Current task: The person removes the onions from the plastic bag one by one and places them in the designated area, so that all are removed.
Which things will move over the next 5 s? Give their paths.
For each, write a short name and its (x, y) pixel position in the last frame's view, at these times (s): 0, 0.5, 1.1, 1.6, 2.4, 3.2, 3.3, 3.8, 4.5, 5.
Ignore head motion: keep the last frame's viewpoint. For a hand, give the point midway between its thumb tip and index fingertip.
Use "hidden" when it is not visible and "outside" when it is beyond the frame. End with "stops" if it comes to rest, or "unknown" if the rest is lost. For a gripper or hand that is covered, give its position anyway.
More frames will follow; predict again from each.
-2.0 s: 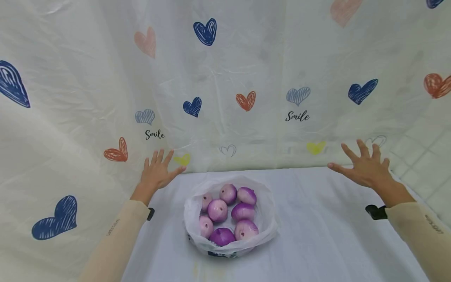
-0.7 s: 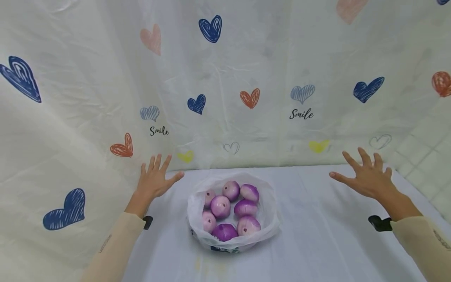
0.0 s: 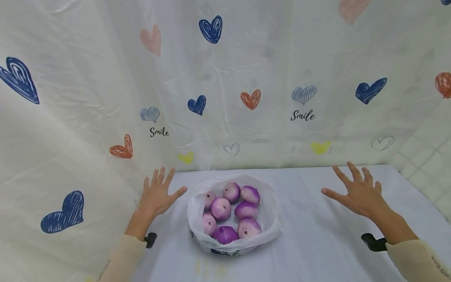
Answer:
light purple onion: (246, 210) (246, 210) (246, 210) (246, 210) (246, 210) (241, 210) (241, 210) (241, 210) (246, 197) (259, 186)
left hand: (184, 179) (187, 183) (200, 188) (204, 191) (203, 197) stops
right hand: (337, 179) (324, 185) (291, 187) (264, 193) (250, 207) (249, 207) (249, 207) (248, 208) (253, 197) (268, 185)

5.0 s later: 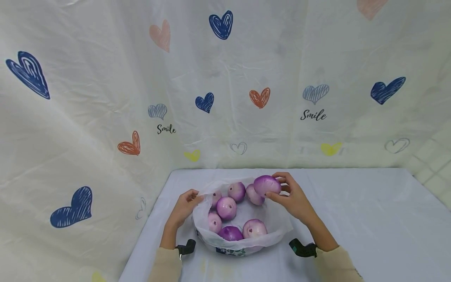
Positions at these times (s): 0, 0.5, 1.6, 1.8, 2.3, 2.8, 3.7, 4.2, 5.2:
light purple onion: (267, 186) (284, 179) (303, 184) (304, 185) stops
right hand: (276, 186) (294, 178) (313, 182) (314, 184) (314, 187) (315, 187) (316, 187) (316, 187) (303, 177)

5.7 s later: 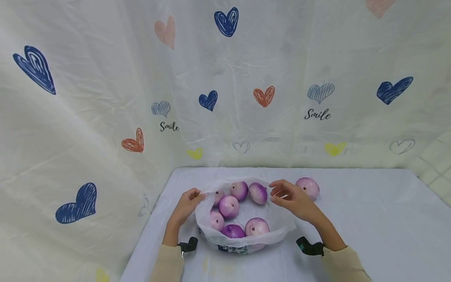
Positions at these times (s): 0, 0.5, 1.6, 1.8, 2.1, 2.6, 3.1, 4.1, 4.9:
light purple onion: (257, 228) (257, 228) (257, 229) (256, 228) (256, 221) (259, 204) (272, 186) (296, 178) (315, 175)
right hand: (277, 194) (262, 216) (259, 228) (259, 225) (259, 216) (265, 199) (280, 183) (305, 173) (326, 170)

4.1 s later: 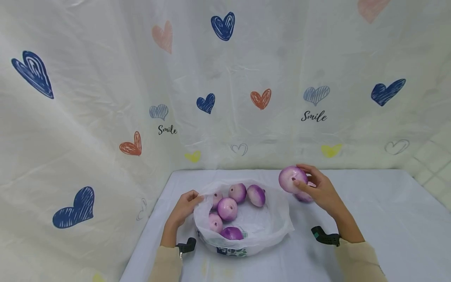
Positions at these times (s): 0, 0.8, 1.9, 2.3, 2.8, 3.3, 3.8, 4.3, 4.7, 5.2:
light purple onion: (293, 179) (312, 176) (329, 179) (331, 183) (331, 187) (330, 190) stops
right hand: (302, 174) (323, 171) (340, 174) (342, 177) (342, 182) (340, 185) (338, 186) (339, 186) (341, 184) (342, 175)

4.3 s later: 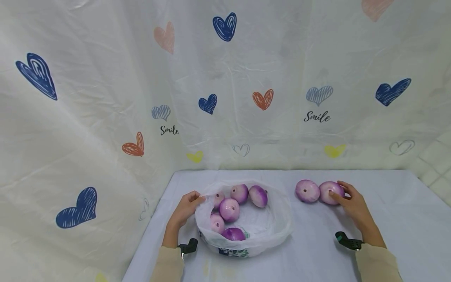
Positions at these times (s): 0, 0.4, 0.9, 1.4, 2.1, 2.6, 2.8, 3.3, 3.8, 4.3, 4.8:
right hand: (342, 187) (345, 186) (345, 176) (311, 174) (258, 203) (244, 218) (241, 224) (238, 232) (238, 237) (238, 236) (241, 227)

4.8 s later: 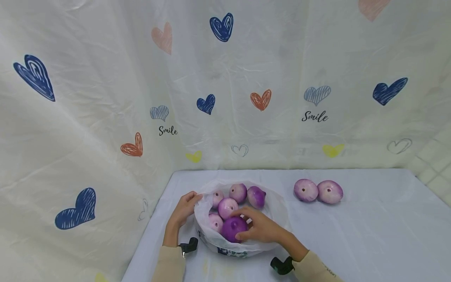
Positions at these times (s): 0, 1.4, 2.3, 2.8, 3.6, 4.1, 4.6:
dark purple onion: (235, 230) (251, 207) (265, 195) (277, 189) (300, 180) (315, 177) (326, 177)
right hand: (240, 227) (257, 204) (274, 193) (285, 187) (309, 177) (325, 174) (336, 174)

